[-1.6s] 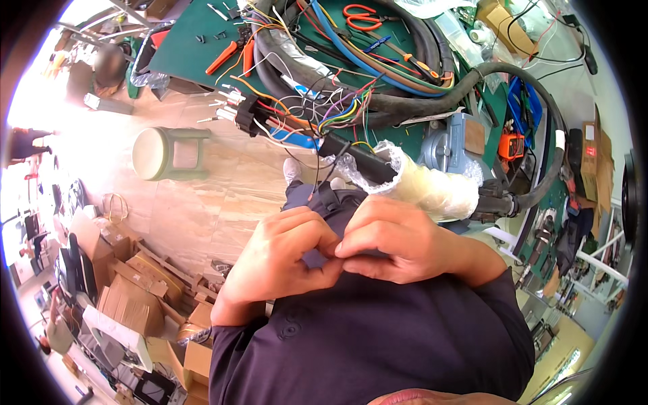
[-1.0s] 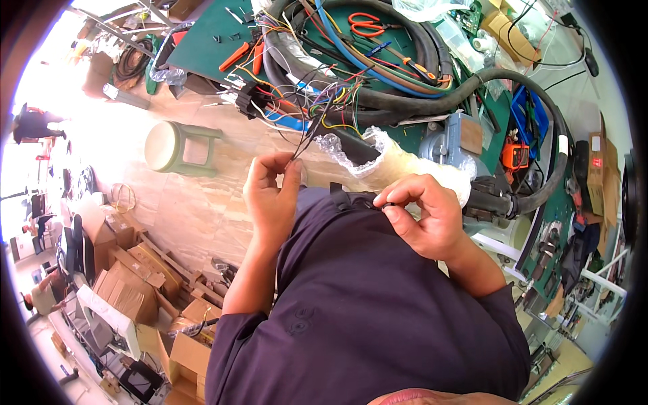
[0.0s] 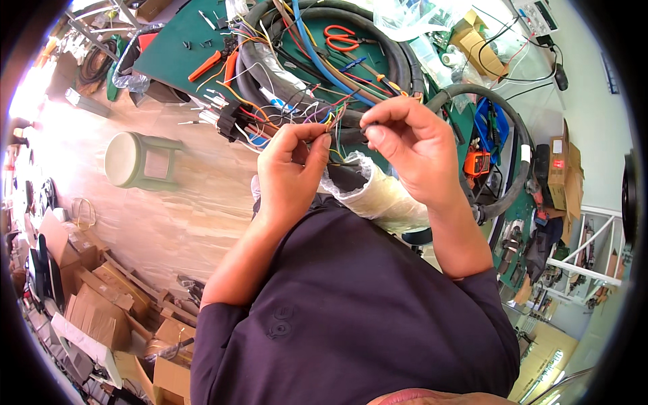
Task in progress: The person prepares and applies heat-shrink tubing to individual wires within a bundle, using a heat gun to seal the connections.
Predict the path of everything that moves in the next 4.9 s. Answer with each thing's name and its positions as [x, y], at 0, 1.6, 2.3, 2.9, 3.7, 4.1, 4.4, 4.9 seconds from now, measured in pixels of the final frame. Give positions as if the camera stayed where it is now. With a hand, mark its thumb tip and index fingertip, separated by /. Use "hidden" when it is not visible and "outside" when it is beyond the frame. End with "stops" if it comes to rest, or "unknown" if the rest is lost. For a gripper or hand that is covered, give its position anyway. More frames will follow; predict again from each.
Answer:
black heat-shrink tube: [364, 131] [346, 119] [338, 132] [322, 158] [321, 162] [308, 174] [297, 183] [279, 199]
thin black wire: [329, 128] [332, 135] [331, 138] [314, 157] [313, 160] [294, 169] stops
left hand: [326, 140]/[322, 132] [325, 145]/[322, 141] [328, 144]/[326, 141] [318, 158]/[318, 148] [317, 164]/[315, 147] [261, 218]/[247, 134] [152, 88]/[158, 91] [189, 51]/[187, 50]
right hand: [372, 130]/[369, 119] [358, 118]/[353, 106] [346, 129]/[344, 128] [326, 162]/[328, 148] [329, 168]/[328, 148] [420, 160]/[419, 150] [429, 166]/[427, 156] [463, 180]/[445, 190]

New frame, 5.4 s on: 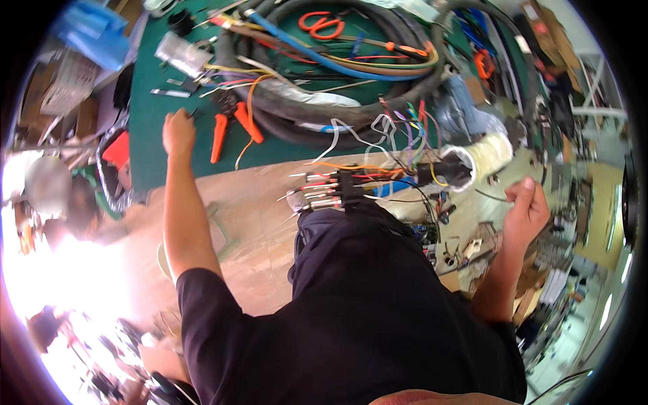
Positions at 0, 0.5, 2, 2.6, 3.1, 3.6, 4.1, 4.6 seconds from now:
black heat-shrink tube: [192, 113] [237, 49] [449, 87] [447, 102] [445, 107] [453, 112] [449, 114] [475, 120]
thin red wire with metal tip: hidden hidden [416, 99] [418, 108] [419, 110] [423, 112] [423, 114] [396, 114]
left hand: [191, 120]/[188, 118] [252, 54]/[239, 48] [428, 111]/[420, 110] [432, 115]/[425, 118] [433, 118]/[425, 118] [436, 120]/[428, 121] [435, 123]/[425, 122] [419, 133]/[399, 120]
right hand: [528, 181]/[515, 189] [504, 117]/[505, 87] [453, 85]/[444, 79] [453, 95]/[443, 93] [449, 100]/[441, 96] [453, 110]/[456, 104] [452, 111]/[452, 103] [490, 88]/[483, 81]

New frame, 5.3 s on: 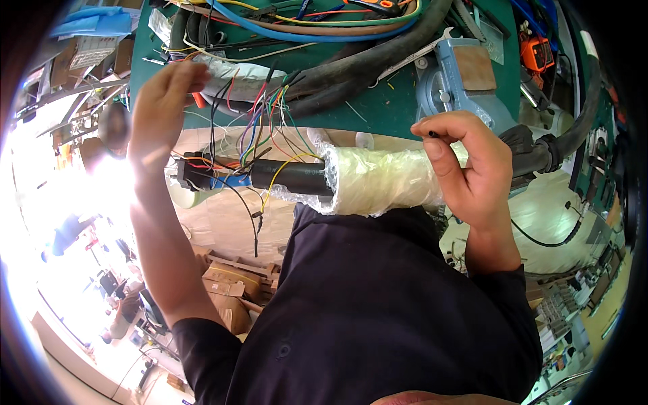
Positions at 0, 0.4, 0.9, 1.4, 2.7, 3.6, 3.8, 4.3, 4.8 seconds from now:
black heat-shrink tube: [433, 134] [441, 132] [434, 120] hidden [202, 79] [228, 89] [222, 94] [228, 100] [222, 106]
thin reddish-brown wire with metal tip: hidden hidden [272, 78] [227, 63] [213, 89] [222, 95] [221, 97] [223, 105] [223, 109]
left hand: [193, 61]/[207, 73] [270, 81]/[257, 105] [264, 77]/[283, 81] [222, 65]/[235, 71] [210, 103]/[214, 97] [221, 105]/[211, 102] [220, 108]/[211, 106] [221, 112]/[211, 111] [222, 118]/[215, 112]
right hand: [427, 138]/[427, 127] [437, 135]/[434, 123] [430, 123]/[430, 109] [394, 62]/[376, 43] [205, 73]/[204, 70] [228, 84]/[238, 78] [234, 94]/[224, 84] [242, 102]/[232, 94] [237, 103]/[220, 100]

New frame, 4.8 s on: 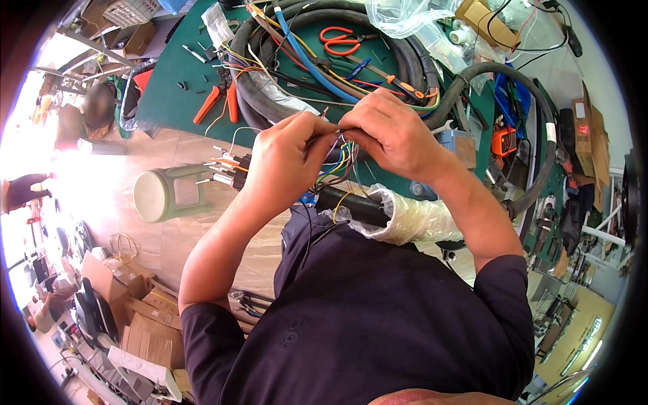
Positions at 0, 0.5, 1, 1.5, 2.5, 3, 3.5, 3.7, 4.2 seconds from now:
black heat-shrink tube: [340, 131] [348, 132] [334, 145] [356, 136] [347, 137] [329, 141] hidden hidden hidden
thin reddish-brown wire with metal tip: [335, 133] [336, 135] [323, 142] [337, 138] [340, 139] [315, 139] [317, 141] hidden hidden
left hand: [330, 139]/[327, 132] [327, 139]/[325, 133] [322, 144]/[321, 136] [333, 142]/[329, 134] [334, 142]/[334, 139] [322, 143]/[317, 131] [322, 144]/[319, 133] [307, 124]/[295, 98] [169, 213]/[174, 198]
right hand: [349, 134]/[349, 126] [350, 141]/[350, 124] [339, 149]/[346, 141] [358, 140]/[362, 133] [351, 144]/[355, 134] [330, 150]/[339, 137] [333, 152]/[342, 137] [372, 136]/[379, 108] [455, 181]/[456, 167]

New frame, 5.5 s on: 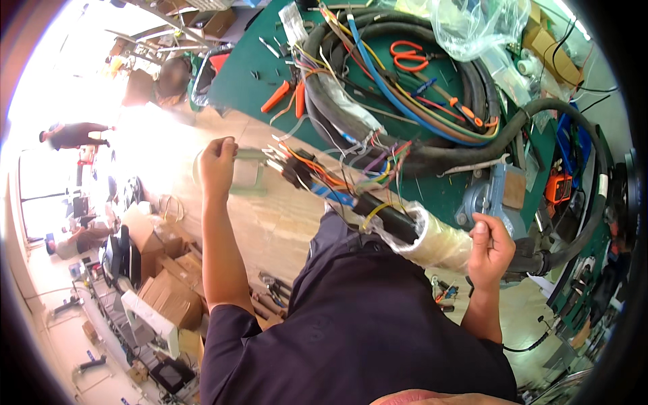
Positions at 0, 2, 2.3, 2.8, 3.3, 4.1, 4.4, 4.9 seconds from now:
black heat-shrink tube: hidden [462, 114] [443, 114] [407, 117] [395, 128] [387, 140] [376, 163] [374, 158]
thin black wire: hidden [372, 144] [383, 127] [386, 124] [379, 133] [363, 142] [357, 156] [364, 176]
left hand: [231, 138]/[233, 139] [377, 135]/[365, 129] [378, 128]/[378, 125] [379, 128]/[378, 124] [381, 139]/[377, 133] [372, 145]/[374, 134] [364, 158]/[365, 147] [359, 162]/[358, 153]
right hand: [479, 224]/[476, 218] [474, 118]/[474, 107] [456, 116]/[450, 106] [419, 115]/[414, 108] [409, 124]/[404, 118] [398, 151]/[395, 136] [386, 179]/[385, 164] [390, 176]/[385, 152]

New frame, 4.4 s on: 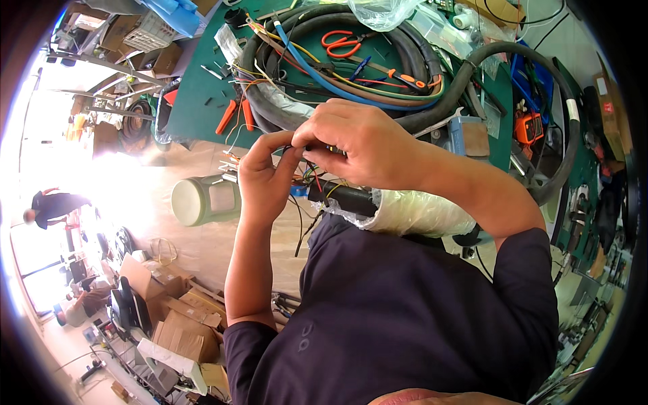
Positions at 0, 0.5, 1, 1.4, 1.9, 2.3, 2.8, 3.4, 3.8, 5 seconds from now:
black heat-shrink tube: [306, 148] [301, 144] [220, 177] [215, 164] [217, 167] [223, 176] [231, 204] [244, 214] [243, 192] [289, 106]
thin black wire: [292, 148] [301, 164] [261, 191] [262, 186] [259, 189] [260, 196] [262, 212] [266, 219] [262, 214] [276, 135]
left hand: [299, 148]/[297, 137] [293, 153]/[290, 145] [230, 188]/[230, 174] [229, 177]/[228, 168] [228, 182]/[229, 170] [233, 189]/[233, 180] [241, 215]/[235, 209] [249, 222]/[247, 217] [249, 205]/[249, 197] [291, 131]/[278, 123]
right hand: [312, 158]/[306, 145] [313, 154]/[300, 133] [441, 142]/[434, 131] [429, 170]/[425, 161] [408, 173]/[402, 160] [343, 179]/[342, 167] [339, 177]/[343, 170] [323, 136]/[315, 129] [280, 128]/[272, 122] [359, 133]/[350, 106]

